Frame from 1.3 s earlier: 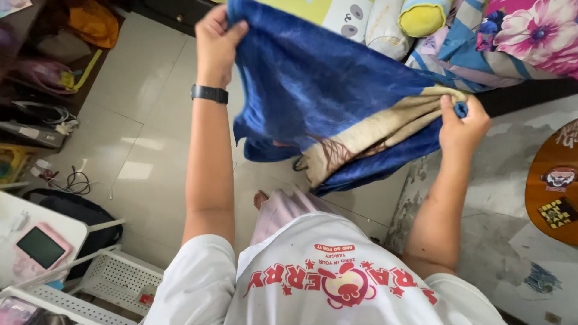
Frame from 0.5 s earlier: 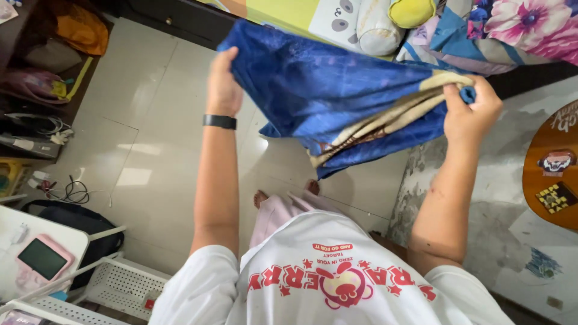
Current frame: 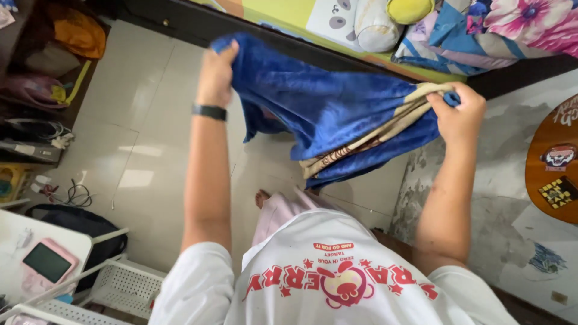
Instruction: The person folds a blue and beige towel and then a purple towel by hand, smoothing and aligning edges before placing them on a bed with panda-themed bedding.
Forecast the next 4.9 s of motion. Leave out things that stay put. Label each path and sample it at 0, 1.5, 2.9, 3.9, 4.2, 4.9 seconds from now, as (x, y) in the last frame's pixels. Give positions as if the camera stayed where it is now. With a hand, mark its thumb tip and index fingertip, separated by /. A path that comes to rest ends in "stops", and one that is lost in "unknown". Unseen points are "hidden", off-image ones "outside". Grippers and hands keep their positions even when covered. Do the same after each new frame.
blue and beige towel: (339, 113) (279, 115) (307, 126) (276, 151) (276, 154) (326, 157)
left hand: (239, 43)/(242, 43) (242, 59)/(238, 59) (204, 104)/(208, 106) (307, 155)/(306, 143) (317, 163)/(308, 134) (321, 167)/(313, 153)
right hand: (432, 93)/(439, 96) (320, 106)/(318, 102) (414, 72)/(419, 58) (312, 147)/(313, 127) (328, 151)/(323, 140) (385, 148)/(384, 139)

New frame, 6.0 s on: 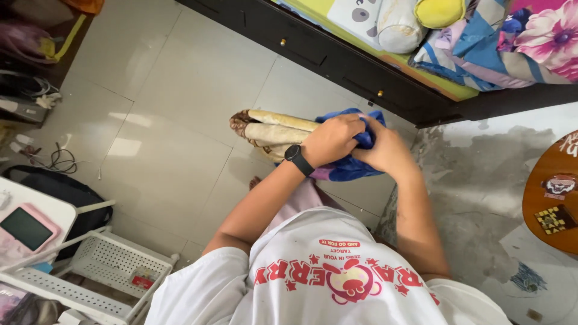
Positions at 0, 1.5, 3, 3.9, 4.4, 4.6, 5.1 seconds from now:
blue and beige towel: (303, 137) (361, 94) (321, 104) (302, 114) (296, 148) (284, 146) (268, 125)
left hand: (355, 140)/(362, 133) (201, 48)/(222, 10) (88, 9)/outside (314, 144)/(311, 116) (297, 131)/(302, 128) (300, 132)/(294, 128) (282, 110)/(276, 115)
right hand: (352, 154)/(359, 120) (481, 114)/(491, 103) (572, 84)/(576, 86) (319, 110)/(320, 126) (305, 163)/(313, 144) (303, 166)/(303, 160) (282, 153)/(287, 142)

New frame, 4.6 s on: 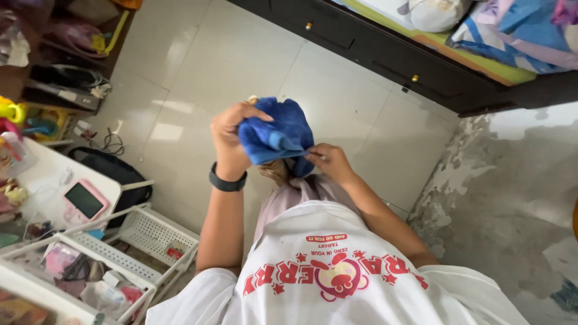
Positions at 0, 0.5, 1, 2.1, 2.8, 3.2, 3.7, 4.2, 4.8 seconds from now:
blue and beige towel: (278, 137) (255, 116) (270, 110) (287, 102) (282, 104) (278, 108) (280, 108) (310, 130) (304, 135)
left hand: (277, 124)/(271, 121) (229, 104)/(233, 108) (233, 79)/(233, 88) (222, 66)/(234, 63) (253, 75)/(265, 73) (264, 78)/(259, 86) (250, 94)/(245, 96) (302, 101)/(302, 89) (301, 107)/(292, 108)
right hand: (307, 157)/(307, 151) (284, 143)/(289, 132) (328, 113)/(318, 117) (374, 107)/(371, 106) (297, 130)/(307, 112) (294, 115)/(302, 87) (339, 100)/(362, 86) (330, 102)/(329, 97) (297, 145)/(309, 110)

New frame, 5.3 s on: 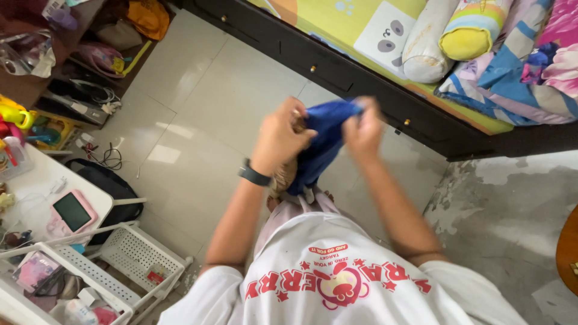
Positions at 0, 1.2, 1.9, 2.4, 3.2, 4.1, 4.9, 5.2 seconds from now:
blue and beige towel: (316, 140) (339, 102) (320, 107) (308, 116) (316, 128) (292, 77) outside outside
left hand: (314, 135)/(304, 115) (96, 80)/(95, 61) (267, 82)/(265, 85) (327, 127)/(321, 130) (249, 113)/(250, 114) (184, 15)/outside outside outside

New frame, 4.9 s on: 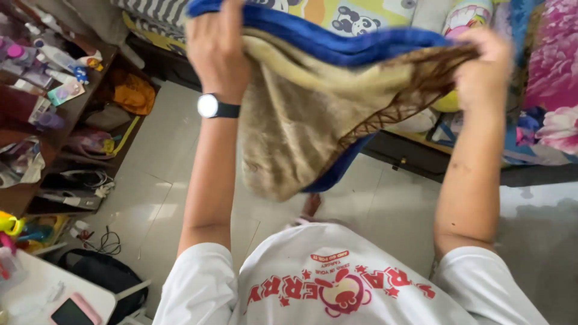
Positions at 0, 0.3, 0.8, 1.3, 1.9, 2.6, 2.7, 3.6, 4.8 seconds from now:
blue and beige towel: (316, 95) (340, 41) outside outside outside (330, 20) (328, 17) (339, 7) (337, 8)
left hand: (230, 13)/outside outside outside outside outside (327, 80)/(324, 62) (331, 73)/(321, 54) (335, 59)/(328, 57) (363, 96)/(365, 89)
right hand: (464, 71)/(459, 44) (484, 32)/outside outside outside outside (319, 83)/(323, 89) (319, 78)/(320, 82) (324, 72)/(322, 77) (358, 68)/(356, 71)

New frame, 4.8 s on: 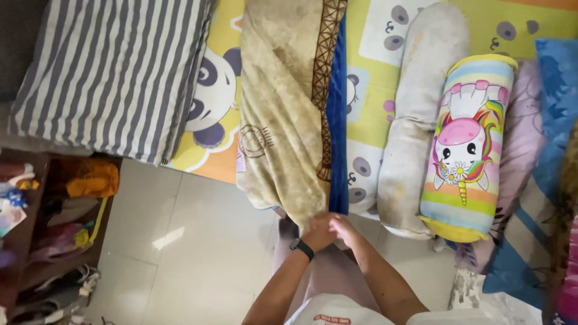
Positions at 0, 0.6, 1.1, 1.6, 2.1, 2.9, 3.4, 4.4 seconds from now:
blue and beige towel: (291, 104) (289, 84) (291, 85) (290, 76) (294, 76) (297, 90) (294, 100) (305, 117)
left hand: (336, 226)/(338, 213) (313, 139)/(321, 111) (327, 96)/(318, 87) (323, 93)/(318, 92) (352, 112)/(351, 100) (340, 172)/(339, 148) (328, 186)/(331, 168) (268, 183)/(243, 181)
right hand: (326, 190)/(327, 184) (320, 119)/(323, 107) (327, 55)/(338, 58) (324, 25)/(332, 35) (337, 23)/(350, 34) (328, 138)/(334, 145) (332, 182)/(334, 186) (330, 193)/(345, 194)

